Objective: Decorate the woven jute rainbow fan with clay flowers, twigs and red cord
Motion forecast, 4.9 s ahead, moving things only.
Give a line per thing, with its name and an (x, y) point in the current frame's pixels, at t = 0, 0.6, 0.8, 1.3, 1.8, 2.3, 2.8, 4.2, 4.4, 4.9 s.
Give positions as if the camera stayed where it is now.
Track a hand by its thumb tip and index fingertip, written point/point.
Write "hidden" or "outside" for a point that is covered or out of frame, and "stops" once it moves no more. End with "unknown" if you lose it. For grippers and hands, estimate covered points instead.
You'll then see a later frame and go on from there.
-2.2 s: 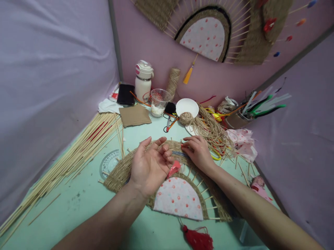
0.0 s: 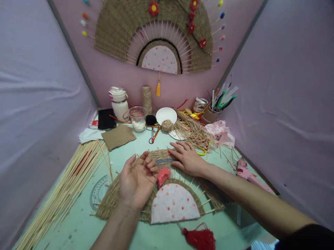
small plastic bag of yellow clay: (188, 111) (188, 111) (188, 111) (188, 111) (191, 106) (179, 170) (177, 175) (176, 171) (176, 172) (176, 168)
left hand: (140, 155)/(147, 153) (140, 155)/(146, 153) (140, 155)/(146, 153) (143, 157)/(146, 153) (143, 157)/(147, 154) (183, 183)/(178, 163) (178, 178)/(182, 167) (174, 175)/(179, 164) (174, 176)/(176, 162) (180, 175)/(175, 188)
right hand: (172, 163)/(168, 151) (173, 159)/(168, 150) (178, 144)/(174, 138) (188, 111)/(190, 108) (192, 104)/(194, 103) (191, 163)/(194, 168) (186, 171)/(185, 176) (183, 172)/(183, 167) (184, 171)/(184, 165) (177, 177)/(180, 168)

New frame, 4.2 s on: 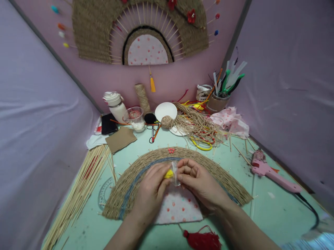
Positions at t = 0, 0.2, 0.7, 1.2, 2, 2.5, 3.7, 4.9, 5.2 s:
small plastic bag of yellow clay: (171, 174) (171, 173) (171, 170) (170, 171) (168, 168) (172, 175) (169, 179) (172, 182) (181, 199)
left hand: (169, 177)/(174, 165) (169, 178)/(172, 163) (174, 178)/(170, 191) (172, 179)/(171, 194) (172, 180)/(172, 192) (172, 184)/(169, 200) (171, 182)/(170, 164) (168, 181)/(177, 170) (183, 202)/(183, 187)
right hand: (175, 175)/(178, 169) (176, 175)/(179, 166) (169, 182)/(174, 170) (173, 181)/(176, 175) (174, 183)/(174, 179) (180, 176)/(184, 185) (180, 178)/(171, 176) (179, 184)/(182, 187) (195, 160)/(188, 157)

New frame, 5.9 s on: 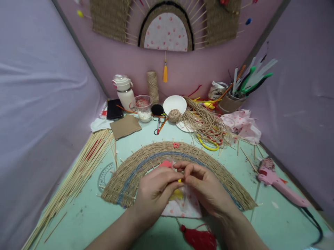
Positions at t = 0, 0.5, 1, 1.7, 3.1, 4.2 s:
tiny ball of yellow clay: (180, 181) (169, 175) (169, 171) (168, 166) (174, 171) hidden
left hand: (179, 181)/(184, 180) (174, 175)/(171, 175) (172, 171)/(175, 167) (170, 167)/(170, 153) (171, 166)/(169, 152) (143, 151)/(150, 150)
right hand: (185, 177)/(188, 180) (190, 168)/(190, 173) (188, 169)/(187, 173) (187, 169)/(187, 174) (181, 175)/(180, 172) (177, 143)/(177, 136)

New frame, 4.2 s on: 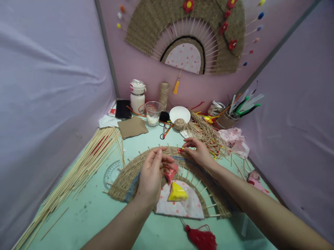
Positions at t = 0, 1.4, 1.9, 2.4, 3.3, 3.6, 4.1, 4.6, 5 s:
left hand: (163, 149)/(166, 150) (161, 148)/(163, 150) (161, 148)/(163, 150) (162, 148)/(163, 150) (161, 148)/(163, 149) (162, 149)/(163, 150) (164, 149)/(165, 150) (165, 149)/(164, 150) (176, 164)/(173, 159)
right hand: (184, 148)/(184, 141) (185, 161)/(179, 149) (186, 162)/(180, 149) (187, 161)/(181, 147) (185, 164)/(179, 149) (186, 163)/(181, 147) (186, 165)/(180, 150) (200, 154)/(194, 137) (213, 154)/(211, 143)

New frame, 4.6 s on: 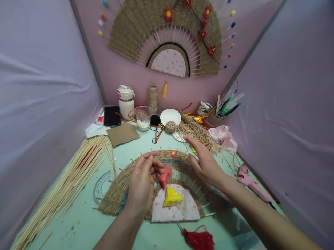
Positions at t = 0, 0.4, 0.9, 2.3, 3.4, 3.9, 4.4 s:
small plastic bag of yellow clay: (173, 197) (173, 197) (173, 197) (173, 197) (175, 191) (177, 186) (179, 180)
small plastic bag of red clay: (165, 177) (166, 174) (169, 169) (176, 179) (167, 181) (169, 182) (169, 179)
left hand: (155, 155)/(155, 155) (169, 169)/(166, 163) (171, 171)/(171, 165) (177, 172)/(182, 175) (173, 161)/(170, 164) (181, 177)/(183, 177) (178, 175)/(183, 174)
right hand: (191, 156)/(184, 139) (203, 155)/(200, 144) (196, 160)/(191, 155) (185, 174)/(184, 179) (184, 190)/(189, 190) (183, 178)/(180, 169) (184, 175)/(184, 179)

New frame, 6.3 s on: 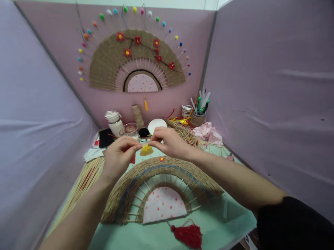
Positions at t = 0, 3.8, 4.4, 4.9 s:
small plastic bag of yellow clay: (146, 149) (129, 151) stops
small plastic bag of red clay: (133, 158) (122, 146) stops
dark forked twig: hidden (191, 81) (139, 168) (132, 166)
right hand: (147, 144)/(150, 148) (187, 53)/(187, 62) (172, 97)/(174, 102) (198, 88)/(201, 86)

